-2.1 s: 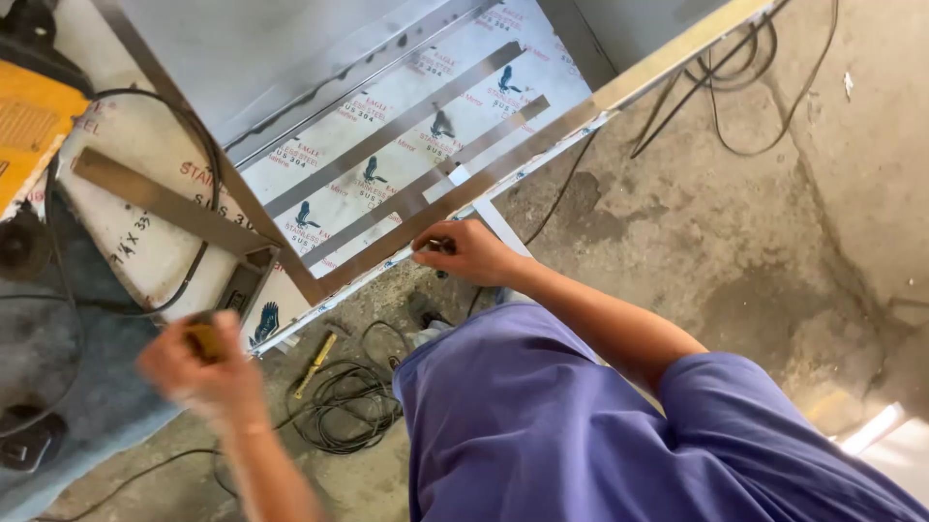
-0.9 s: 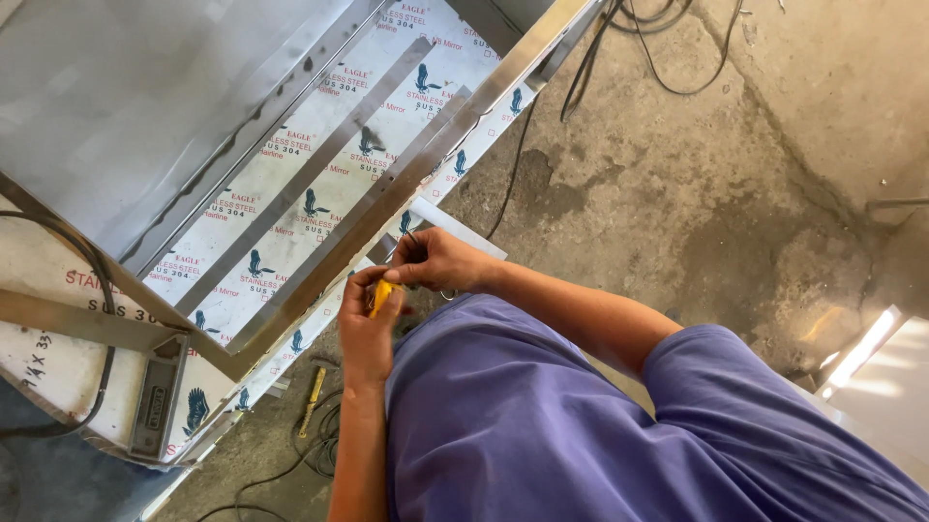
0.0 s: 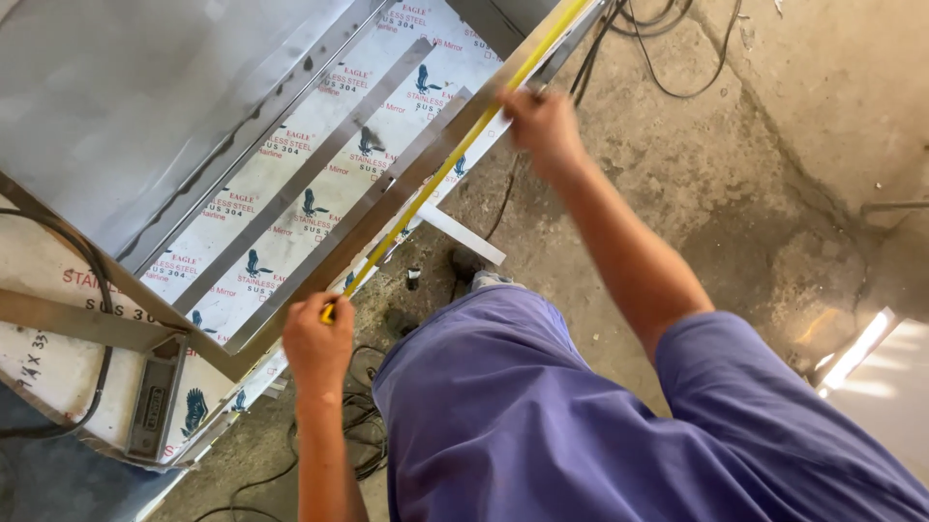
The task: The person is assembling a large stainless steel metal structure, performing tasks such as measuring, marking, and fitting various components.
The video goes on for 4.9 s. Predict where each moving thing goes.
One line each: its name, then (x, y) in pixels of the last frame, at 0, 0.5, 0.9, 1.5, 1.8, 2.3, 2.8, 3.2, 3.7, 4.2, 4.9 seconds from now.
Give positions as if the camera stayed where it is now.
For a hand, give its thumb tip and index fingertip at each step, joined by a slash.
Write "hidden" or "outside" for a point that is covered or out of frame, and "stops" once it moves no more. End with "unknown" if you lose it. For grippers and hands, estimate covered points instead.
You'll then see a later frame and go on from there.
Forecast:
yellow tape measure: (328, 312) (368, 218) (381, 214) (281, 302) (273, 304) (282, 302) (282, 298) (287, 299) stops
pointed metal scriber: (539, 94) (568, 23) (577, 20) outside outside outside (367, 238) (360, 236) stops
left hand: (341, 299)/(337, 297) (384, 206)/(371, 209) (390, 201)/(378, 207) (292, 288)/(277, 299) (287, 289)/(270, 302) (291, 289)/(275, 303) (292, 290)/(275, 300) (295, 290)/(278, 300) stops
right hand: (504, 92)/(504, 120) (541, 15)/(542, 36) (548, 10)/(554, 28) outside outside outside (349, 246)/(356, 238) (341, 241)/(350, 235) stops

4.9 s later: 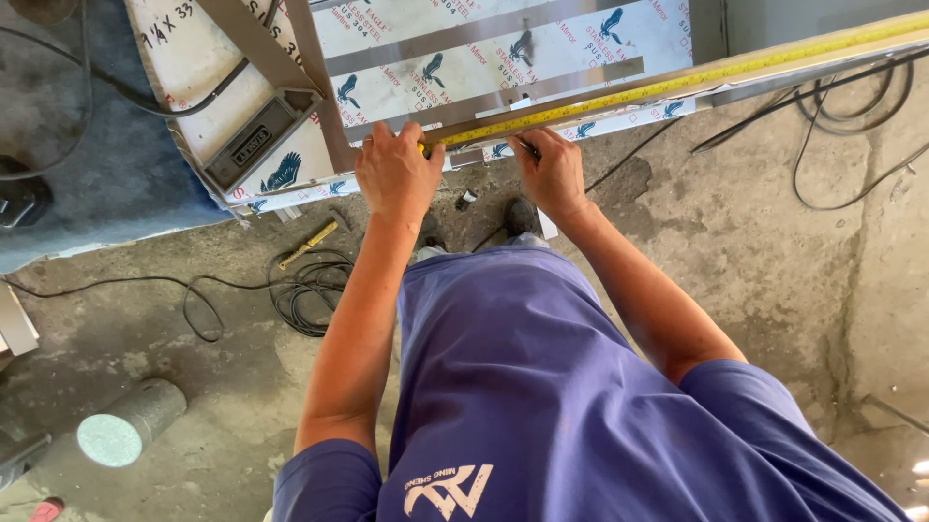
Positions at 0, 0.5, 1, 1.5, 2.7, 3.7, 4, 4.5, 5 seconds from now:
yellow tape measure: (422, 148) (417, 159) (259, 181) (130, 173) (141, 180) stops
steel try square: (279, 75) (279, 75) (279, 75) (279, 75) (457, 159) (495, 127) (499, 127) (500, 131) (502, 134)
pointed metal scriber: (530, 148) (534, 146) (541, 144) (546, 142) (550, 221) (519, 160) (515, 150) stops
left hand: (440, 149)/(416, 143) (440, 155)/(441, 156) (277, 189)/(262, 152) (148, 155)/(96, 148) (445, 179)/(407, 155) (486, 131)/(462, 121) (488, 132)/(462, 122) (487, 138)/(461, 129) (490, 140)/(466, 129)
right hand: (511, 138)/(519, 139) (515, 138)/(522, 138) (522, 134)/(529, 134) (528, 130)/(532, 131) (538, 225)/(546, 228) (514, 155)/(512, 149) (509, 149)/(509, 135) (505, 147)/(504, 133) (504, 147)/(502, 133)

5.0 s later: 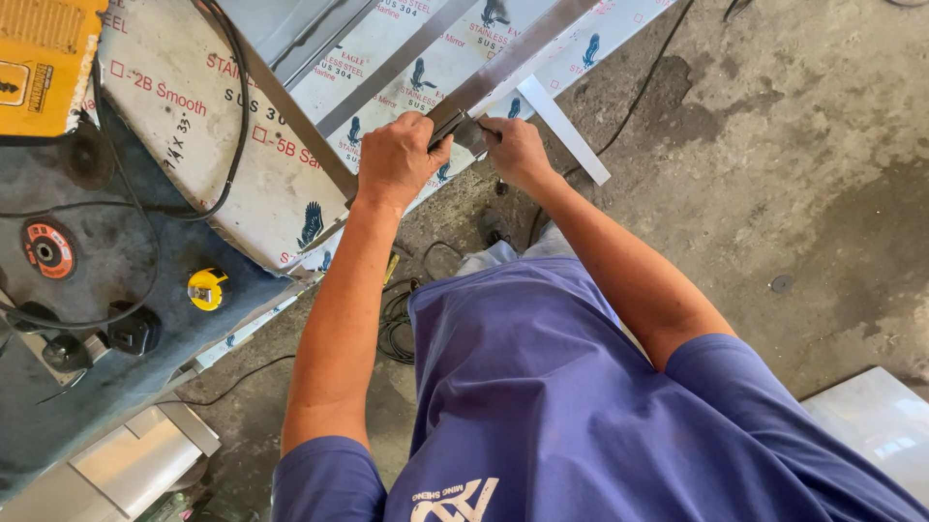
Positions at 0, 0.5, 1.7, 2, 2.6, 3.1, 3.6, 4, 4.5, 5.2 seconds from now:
steel try square: (457, 126) (457, 127) (481, 104) (481, 110) (479, 115) (480, 117) (474, 117) (434, 250) (287, 247) (321, 261)
pointed metal scriber: (491, 132) (486, 126) (525, 128) (516, 116) (515, 116) (510, 119) (521, 117) hidden hidden (493, 145)
left hand: (450, 137)/(424, 140) (452, 137)/(425, 140) (476, 117)/(452, 121) (474, 120)/(449, 126) (474, 123)/(446, 130) (474, 127)/(448, 132) (466, 131)/(443, 128) (430, 264)/(418, 283) (347, 261)/(284, 259) (451, 241)/(438, 238)
right hand: (485, 132)/(479, 120) (485, 125)/(478, 122) (518, 130)/(513, 124) (506, 114)/(501, 108) (508, 118)/(502, 110) (508, 118)/(503, 111) (509, 117)/(507, 113) (596, 317)/(595, 306) (612, 333)/(620, 321) (497, 154)/(485, 149)

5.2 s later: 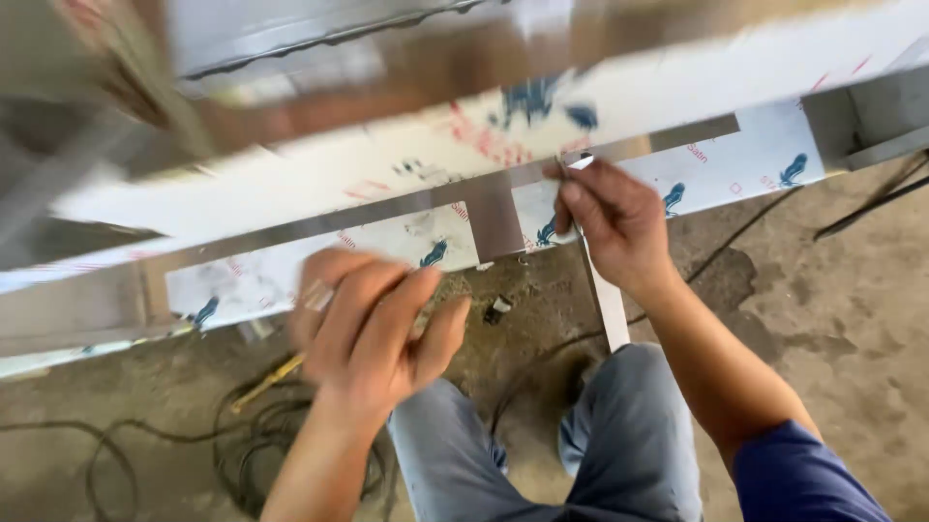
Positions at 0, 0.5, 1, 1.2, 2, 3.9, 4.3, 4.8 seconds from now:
left hand: (453, 296)/(424, 280) (515, 224)/(509, 209) (547, 226)/(508, 201) (561, 227)/(540, 213) (562, 229)/(552, 229) (616, 205)/(602, 209) (614, 197)/(596, 212) (610, 204)/(601, 217)
right hand: (567, 192)/(547, 178) (582, 216)/(561, 205) (586, 216)/(566, 202) (581, 202)/(557, 200) (572, 204)/(545, 197) (665, 202)/(637, 202) (635, 170)/(605, 184) (625, 173)/(595, 182)

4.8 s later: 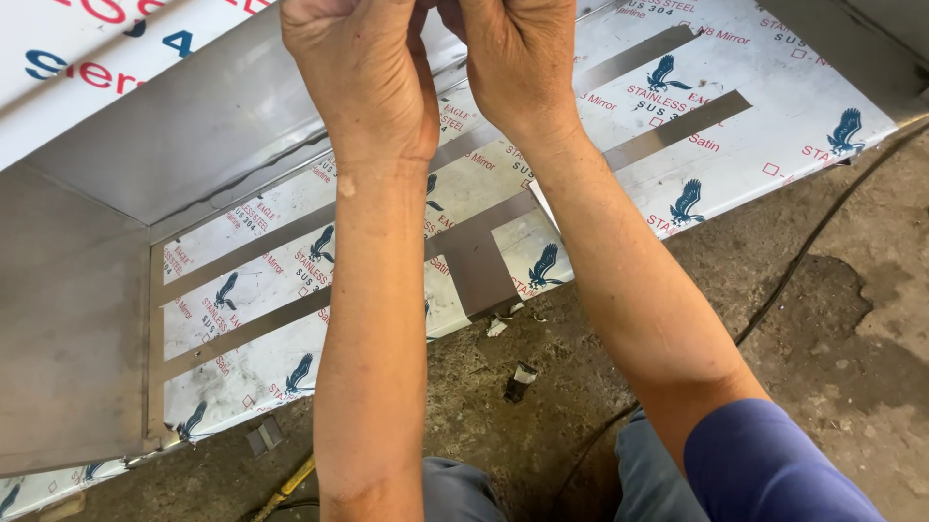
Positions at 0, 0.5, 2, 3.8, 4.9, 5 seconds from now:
left hand: outside outside/(411, 9) outside/(395, 21) outside outside outside

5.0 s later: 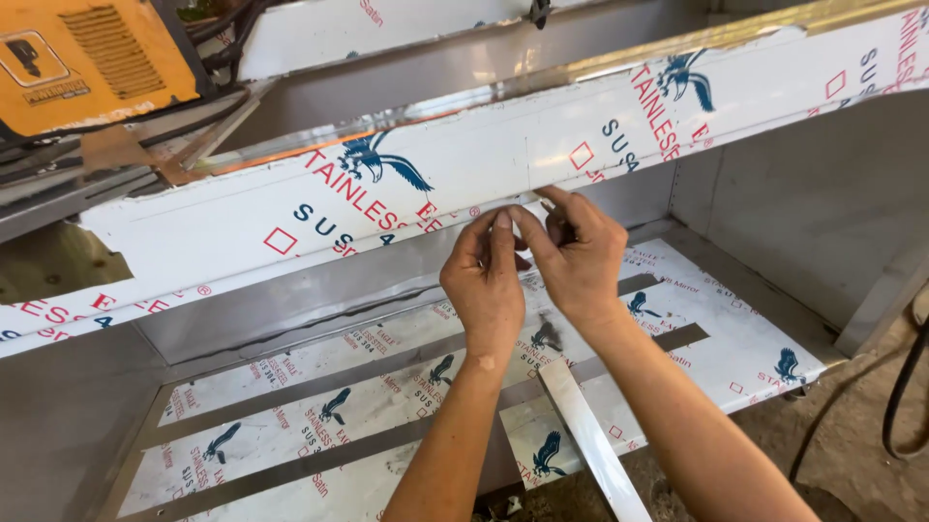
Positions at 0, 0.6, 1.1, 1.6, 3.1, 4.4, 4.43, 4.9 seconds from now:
pointed metal scriber: hidden (555, 206) (540, 200) (552, 197) (554, 169) (544, 146) (549, 144) (569, 181)
torn piece of protective film: (520, 204) (505, 204) (485, 212) (498, 224) (498, 197) (507, 195) (508, 196) (507, 179)
left hand: (506, 221)/(510, 212) (485, 208)/(505, 216) (505, 232)/(510, 248) (463, 215)/(470, 216) (477, 205)/(483, 246) (484, 208)/(498, 238) (484, 208)/(499, 237) (535, 252)/(532, 269)
right hand: (515, 215)/(534, 193) (520, 217)/(520, 221) (508, 213)/(512, 225) (528, 214)/(515, 222) (564, 171)/(562, 173) (570, 148)/(578, 146) (575, 147)/(583, 145) (527, 171)/(562, 183)

